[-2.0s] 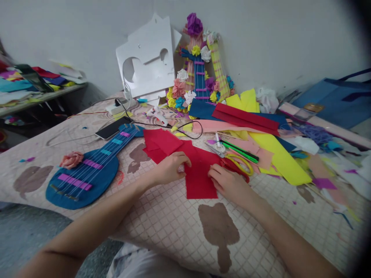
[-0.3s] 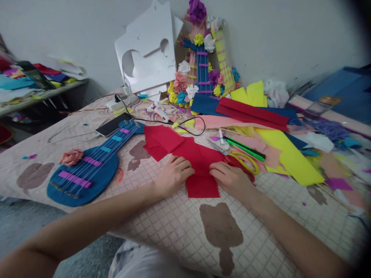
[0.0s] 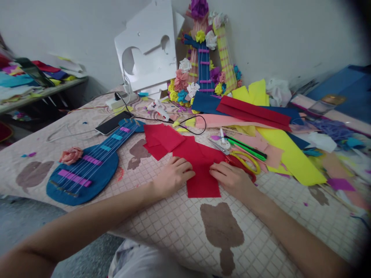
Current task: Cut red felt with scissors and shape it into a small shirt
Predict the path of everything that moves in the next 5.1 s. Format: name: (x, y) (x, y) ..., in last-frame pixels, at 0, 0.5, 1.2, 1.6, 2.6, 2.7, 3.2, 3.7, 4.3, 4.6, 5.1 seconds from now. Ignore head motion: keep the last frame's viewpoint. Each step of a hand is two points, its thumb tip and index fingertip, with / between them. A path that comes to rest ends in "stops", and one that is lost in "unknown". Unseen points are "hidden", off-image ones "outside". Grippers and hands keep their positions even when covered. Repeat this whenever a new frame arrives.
left hand: (191, 175)/(195, 175) (190, 178)/(195, 178) (190, 178)/(195, 178) (195, 179)/(195, 175) (194, 180)/(197, 177) (192, 179)/(195, 175) (206, 184)/(220, 173) (203, 181)/(212, 162) (193, 178)/(198, 157) (195, 183)/(197, 161) (195, 186)/(197, 164)
right hand: (220, 174)/(209, 175) (216, 180)/(208, 175) (221, 178)/(212, 172) (220, 177)/(212, 177) (204, 198)/(200, 173) (204, 198)/(200, 173) (204, 198)/(201, 177) (203, 198)/(199, 174) (204, 198)/(200, 174) (204, 198)/(200, 172) (198, 184)/(199, 160)

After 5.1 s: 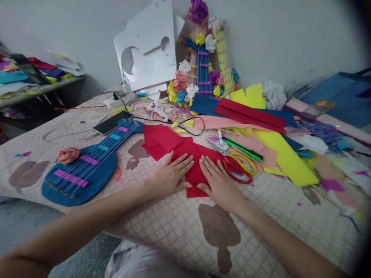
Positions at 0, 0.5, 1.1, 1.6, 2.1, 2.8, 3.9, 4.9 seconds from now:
scissors with red and yellow handles: (232, 159) (232, 159) (232, 159) (232, 159) (231, 158) (234, 158) (228, 159) (214, 185)
red felt square: (197, 178) (200, 177) (195, 177) (193, 177) (196, 164) (192, 162) (196, 168) (177, 139)
left hand: (193, 187)/(196, 164) (185, 164)/(187, 156) (195, 158)/(192, 157) (203, 157)/(199, 159) (196, 158)/(193, 158) (195, 156)/(193, 158) (193, 164)/(195, 161) (177, 136)/(174, 131)
right hand: (196, 184)/(198, 161) (219, 159)/(213, 156) (206, 161)/(208, 162) (208, 167)/(209, 166) (224, 159)/(226, 162) (234, 168)/(241, 163) (212, 166)/(217, 164) (231, 172)/(198, 196)

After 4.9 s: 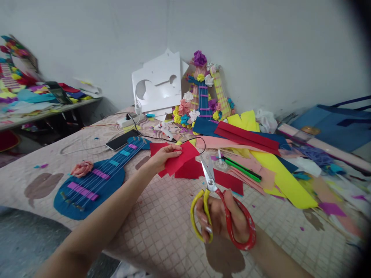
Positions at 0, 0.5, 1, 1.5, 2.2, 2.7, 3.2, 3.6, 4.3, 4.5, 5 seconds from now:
left hand: (182, 154)/(179, 150) (181, 154)/(180, 150) (181, 153)/(179, 149) (181, 154)/(180, 149) (183, 159)/(182, 153) (182, 158)/(182, 152) (181, 157)/(180, 151) (182, 159)/(182, 152) (184, 159)/(183, 151) (185, 161)/(185, 151) (185, 163)/(186, 142)
right hand: (230, 189)/(202, 212) (226, 188)/(200, 213) (227, 187)/(203, 213) (227, 186)/(206, 213) (226, 187)/(203, 214) (224, 188)/(207, 214) stops

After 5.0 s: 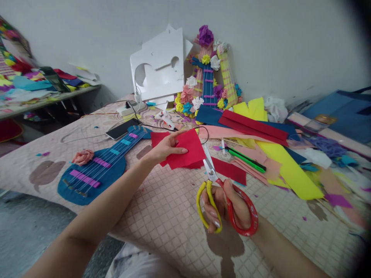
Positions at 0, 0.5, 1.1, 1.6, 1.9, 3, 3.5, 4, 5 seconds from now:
scissors with red and yellow handles: (219, 189) (219, 189) (218, 190) (219, 190) (219, 189) (219, 188) (219, 189) (220, 189) (230, 175)
red felt square: (186, 149) (186, 150) (186, 151) (187, 153) (186, 153) (187, 158) (190, 164) (189, 162) (186, 168)
left hand: (187, 153)/(188, 131) (187, 152)/(190, 137) (188, 155)/(191, 139) (189, 157)/(192, 144) (189, 157)/(192, 142) (191, 162)/(195, 150) (193, 169)/(199, 155) (193, 168)/(200, 155) (192, 167)/(190, 162)
right hand: (228, 179)/(205, 203) (228, 178)/(210, 203) (228, 179)/(205, 203) (228, 178)/(209, 202) (227, 178)/(210, 201) (227, 178)/(208, 200) (226, 179)/(207, 200) (225, 180)/(209, 199) (226, 168)/(222, 179)

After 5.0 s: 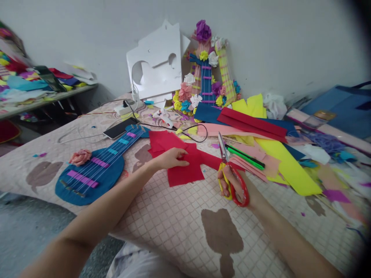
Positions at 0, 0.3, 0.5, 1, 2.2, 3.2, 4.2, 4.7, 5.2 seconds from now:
scissors with red and yellow handles: (228, 173) (235, 168) (238, 166) (234, 169) (243, 163) (240, 161) (252, 165) stops
red felt square: (185, 167) (179, 151) (172, 144) (172, 144) (172, 144) (167, 144) (166, 142) (167, 145) (206, 175)
left hand: (191, 165)/(189, 161) (182, 144)/(180, 146) (172, 136)/(170, 136) (195, 165)/(199, 161) (186, 159)/(188, 160) (177, 142)/(180, 142) (174, 154)/(179, 149) (175, 144)/(176, 146) (208, 187)/(210, 172)
right hand: (224, 166)/(220, 177) (228, 164)/(227, 174) (229, 164)/(231, 171) (227, 171)/(231, 165) (243, 166)/(251, 162) (234, 165)/(234, 164) (221, 174)/(220, 176) (219, 176)/(216, 171) (217, 179)/(212, 178)

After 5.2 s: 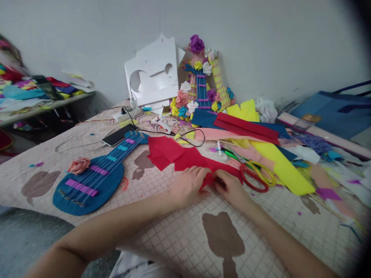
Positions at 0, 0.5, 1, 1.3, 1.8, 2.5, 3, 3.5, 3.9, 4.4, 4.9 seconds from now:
red felt square: (205, 178) (209, 186) (204, 184) (204, 183) (202, 187) (204, 188) (204, 189) (202, 188) (187, 195) stops
red felt square: (187, 158) (187, 158) (187, 158) (187, 158) (187, 158) (193, 158) (195, 155) (187, 158) (203, 195) (203, 195) (202, 201)
red felt square: (170, 150) (170, 150) (170, 150) (170, 150) (170, 150) (170, 150) (170, 150) (170, 150) (170, 150) (170, 147) (194, 182)
left hand: (208, 191)/(209, 176) (197, 189)/(201, 188) (194, 190)/(195, 192) (194, 193)/(195, 194) (190, 180)/(192, 180) (189, 160)/(190, 161) (201, 164)/(207, 155) (187, 167)/(185, 169) (196, 189)/(193, 184) (174, 153)/(175, 154) (190, 180)/(187, 176)
right hand: (216, 183)/(211, 181) (221, 188)/(211, 187) (217, 196)/(209, 192) (217, 202)/(211, 197) (220, 202)/(216, 203) (219, 203)/(216, 202) (219, 203)/(215, 203) (218, 203)/(215, 202) (215, 203)/(208, 194) (216, 199)/(208, 189) (215, 198)/(208, 192)

